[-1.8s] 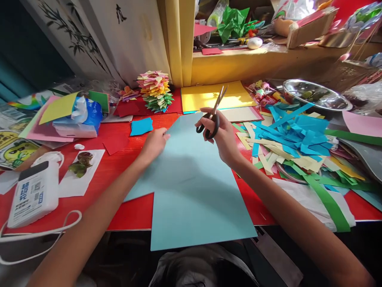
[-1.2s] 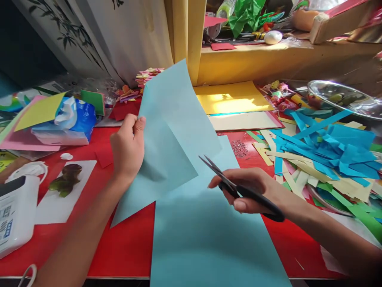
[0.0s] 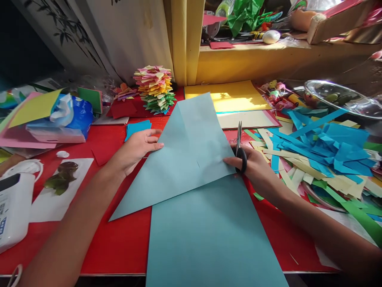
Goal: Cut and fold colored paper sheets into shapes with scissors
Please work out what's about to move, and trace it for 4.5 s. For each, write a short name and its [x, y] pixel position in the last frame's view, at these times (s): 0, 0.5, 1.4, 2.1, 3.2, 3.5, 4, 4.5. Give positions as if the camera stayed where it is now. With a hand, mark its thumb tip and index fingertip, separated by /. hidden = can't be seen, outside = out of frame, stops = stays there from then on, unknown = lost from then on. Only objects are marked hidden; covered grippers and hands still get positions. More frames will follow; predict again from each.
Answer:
black-handled scissors: [239, 150] [251, 146] [227, 186] [223, 182] [219, 181] stops
light blue paper folded into a triangle: [176, 159] [172, 151] [161, 128] [159, 128] [164, 131] [167, 134] [167, 136] [168, 138]
right hand: [224, 159]/[224, 151] [234, 148]/[234, 143] [208, 195]/[202, 181] [203, 192]/[201, 182] [202, 189]/[206, 190] [199, 189]/[203, 187] [198, 191]/[214, 194] [197, 190]/[220, 194]

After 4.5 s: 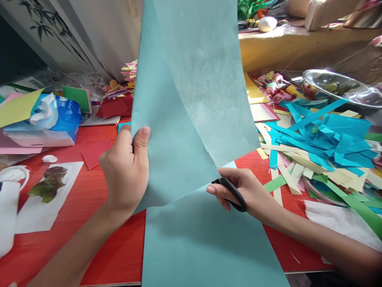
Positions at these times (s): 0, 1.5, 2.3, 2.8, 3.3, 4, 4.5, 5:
black-handled scissors: [226, 184] [223, 179] [224, 175] [221, 172] [220, 170] [221, 169] [240, 173] [240, 171]
light blue paper folded into a triangle: [170, 140] [175, 149] [178, 156] [181, 161] [183, 167] [185, 173] [208, 183] [209, 187]
left hand: [145, 131]/[132, 158] [152, 138]/[135, 164] [158, 143]/[142, 169] [160, 145]/[157, 156] [163, 147]/[149, 168] [168, 151]/[153, 170] [188, 158]/[174, 177] [192, 160]/[179, 178]
right hand: [202, 193]/[226, 195] [199, 190]/[220, 193] [199, 183]/[222, 187] [197, 181]/[215, 186] [197, 177]/[215, 186] [198, 175]/[224, 184] [219, 177]/[235, 187] [220, 174]/[231, 185]

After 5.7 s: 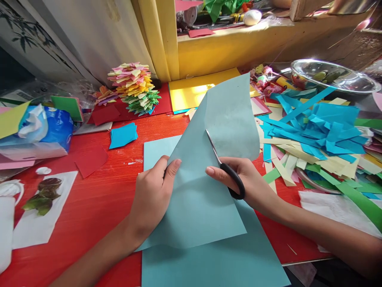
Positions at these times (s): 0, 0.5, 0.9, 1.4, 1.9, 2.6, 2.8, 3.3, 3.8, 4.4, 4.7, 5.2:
black-handled scissors: [224, 166] [224, 165] [225, 164] [226, 163] [226, 162] [227, 160] [228, 160] [228, 158] [230, 157] [231, 156] [231, 155] [233, 154]
light blue paper folded into a triangle: [196, 191] [197, 193] [197, 196] [199, 199] [200, 199] [201, 202] [202, 204] [202, 205] [203, 207] [205, 210] [206, 212] [207, 216]
left hand: [178, 162]/[162, 181] [179, 163]/[164, 182] [181, 164]/[165, 183] [183, 165]/[170, 183] [183, 167]/[170, 185] [185, 169]/[171, 187] [186, 170]/[173, 188] [187, 171]/[174, 189] [189, 173]/[176, 191] [193, 176]/[178, 193] [194, 177]/[180, 194] [198, 179]/[186, 196]
right hand: [203, 174]/[227, 181] [203, 172]/[229, 179] [204, 171]/[229, 179] [205, 169]/[231, 177] [206, 168]/[234, 175] [207, 165]/[235, 173] [208, 164]/[236, 173] [209, 164]/[236, 173] [210, 162]/[237, 172] [212, 160]/[235, 173] [213, 159]/[236, 172] [214, 157]/[239, 170]

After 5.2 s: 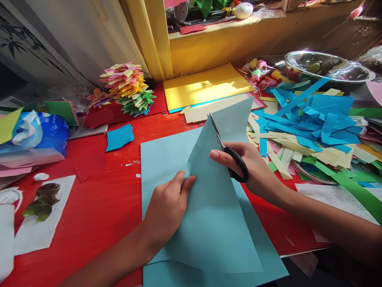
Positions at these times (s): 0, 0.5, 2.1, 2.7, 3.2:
black-handled scissors: [227, 150] [227, 150] [268, 109] [242, 130] [248, 136]
light blue paper folded into a triangle: [204, 213] [204, 213] [162, 174] [165, 178] [155, 174]
light blue rectangular paper strip: hidden hidden [220, 145] [233, 167] [213, 151]
left hand: [194, 177]/[183, 194] [194, 178]/[183, 195] [156, 147]/[154, 156] [159, 154]/[156, 155] [148, 148]/[150, 149]
right hand: [207, 154]/[234, 166] [207, 153]/[232, 165] [245, 105]/[243, 100] [225, 139]/[226, 120] [225, 141]/[228, 119]

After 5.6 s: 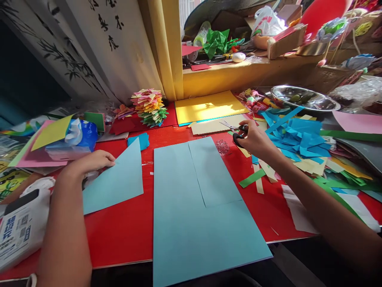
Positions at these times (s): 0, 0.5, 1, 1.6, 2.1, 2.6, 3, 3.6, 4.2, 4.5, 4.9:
black-handled scissors: [235, 132] [221, 141] [218, 141] [228, 139] [231, 131] [232, 139] [236, 140] stops
light blue rectangular paper strip: [213, 170] [213, 170] [213, 169] [209, 158] [180, 132] stops
left hand: [119, 161]/[117, 163] [178, 156]/[177, 149] [199, 150]/[195, 142] [186, 135]/[185, 135] [156, 141]/[154, 139] [192, 247]/[200, 223] [181, 269]/[199, 245] [179, 267]/[204, 242] [192, 272]/[203, 247] [190, 274]/[200, 249] [190, 268]/[200, 247]
right hand: [235, 139]/[237, 125] [219, 146]/[217, 136] [215, 149]/[212, 140] [222, 139]/[221, 133] [230, 138]/[234, 123] [240, 140]/[234, 134] [235, 135]/[231, 134] [226, 285]/[214, 251] [232, 269]/[212, 251] [229, 268]/[213, 251] [229, 267]/[213, 251]

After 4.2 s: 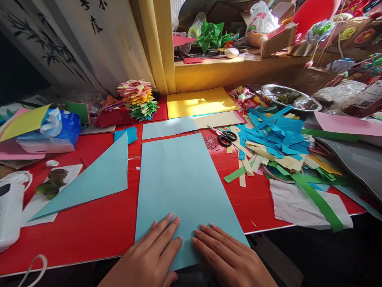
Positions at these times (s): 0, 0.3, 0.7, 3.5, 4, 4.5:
right hand: [209, 259]/[192, 243] [206, 259]/[193, 243] [206, 258]/[193, 243] [204, 260]/[193, 247] [195, 170]/[198, 133] [187, 193]/[181, 158]

